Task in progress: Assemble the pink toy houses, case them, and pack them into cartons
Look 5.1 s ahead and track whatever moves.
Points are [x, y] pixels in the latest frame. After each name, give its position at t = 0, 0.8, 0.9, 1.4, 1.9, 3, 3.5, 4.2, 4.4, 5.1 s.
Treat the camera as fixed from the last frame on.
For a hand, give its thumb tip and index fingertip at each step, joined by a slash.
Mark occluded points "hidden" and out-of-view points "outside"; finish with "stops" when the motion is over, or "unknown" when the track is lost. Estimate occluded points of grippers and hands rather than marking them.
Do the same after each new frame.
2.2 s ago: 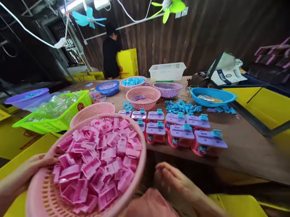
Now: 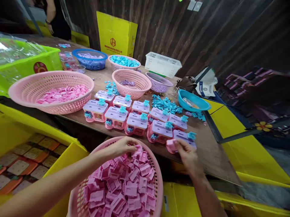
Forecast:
pink plastic house part: [172, 145] [182, 132] stops
pink plastic house part: [137, 149] [145, 146] [145, 145] [146, 139] [149, 143] [160, 120] stops
pink plastic house part: hidden hidden hidden hidden hidden [128, 139] [120, 130] [113, 101] [116, 103] [116, 106]
left hand: [142, 150]/[140, 151] [144, 149]/[152, 144] [145, 148]/[150, 144] [149, 140]/[144, 137] [150, 144]/[147, 144] [131, 140]/[132, 132] [121, 130]/[124, 124] [112, 105]/[115, 101] [115, 105]/[117, 103] [113, 109]/[113, 110]
right hand: [173, 141]/[169, 142] [182, 128]/[179, 130] [182, 127]/[179, 130] [152, 133]/[149, 134] [150, 139]/[146, 141] [159, 121]/[156, 121] [147, 158]/[139, 156] [140, 112]/[140, 115] [135, 109]/[135, 111] [136, 109]/[134, 112]

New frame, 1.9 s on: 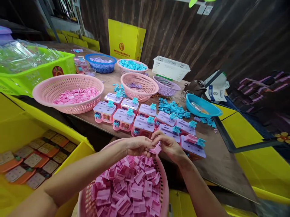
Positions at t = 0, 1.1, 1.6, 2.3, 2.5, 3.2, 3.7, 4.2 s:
pink plastic house part: [156, 148] [167, 125] stops
pink plastic house part: hidden [135, 142] [127, 133] [121, 105] [124, 106] [123, 109] stops
left hand: [156, 149]/[154, 149] [138, 143]/[139, 136] [129, 133]/[131, 127] [120, 108]/[123, 104] [122, 108]/[124, 106] [121, 112]/[121, 113] [122, 112]/[129, 109] [121, 152]/[124, 150]
right hand: [158, 144]/[152, 146] [166, 126]/[162, 126] [152, 163]/[144, 160] [147, 116]/[146, 119] [142, 113]/[141, 115] [143, 113]/[141, 116] [142, 114]/[141, 116] [129, 155]/[126, 150]

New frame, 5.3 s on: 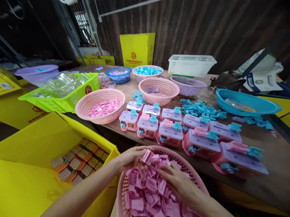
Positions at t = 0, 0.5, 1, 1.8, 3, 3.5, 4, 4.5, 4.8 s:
pink plastic house part: [147, 157] [129, 128] [128, 120] [127, 111] stops
pink plastic house part: hidden hidden [156, 145] [150, 103] stops
left hand: [149, 151]/[153, 151] [132, 129]/[132, 129] unknown

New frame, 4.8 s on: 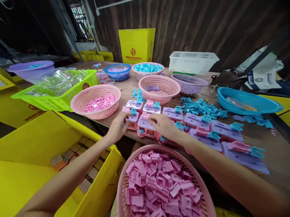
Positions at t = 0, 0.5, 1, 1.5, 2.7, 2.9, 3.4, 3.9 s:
pink plastic house part: hidden hidden [149, 159] [127, 111] [133, 100] stops
pink plastic house part: hidden hidden [164, 159] [176, 127] [170, 108] stops
left hand: [130, 121]/[134, 116] [147, 164]/[156, 161] [150, 167]/[149, 159] [131, 108]/[132, 108] [134, 101]/[135, 101] [134, 102]/[136, 101] [134, 101]/[136, 95] [138, 112]/[143, 102]
right hand: [149, 120]/[146, 124] [161, 165]/[151, 163] [166, 171]/[163, 172] [176, 129]/[171, 129] [169, 106]/[171, 110] [170, 106]/[170, 110] stops

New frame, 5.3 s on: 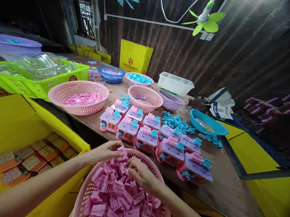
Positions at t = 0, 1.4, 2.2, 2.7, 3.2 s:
pink plastic house part: [122, 153] [176, 122] [170, 126] stops
pink plastic house part: [128, 170] [188, 136] stops
left hand: [125, 155]/[121, 154] [180, 125]/[175, 124] [174, 124]/[174, 124] [172, 126]/[173, 126] [169, 127]/[170, 127]
right hand: [127, 170]/[128, 175] [188, 133]/[188, 135] [189, 130]/[186, 130] [192, 131]/[188, 133] [190, 131]/[186, 130]

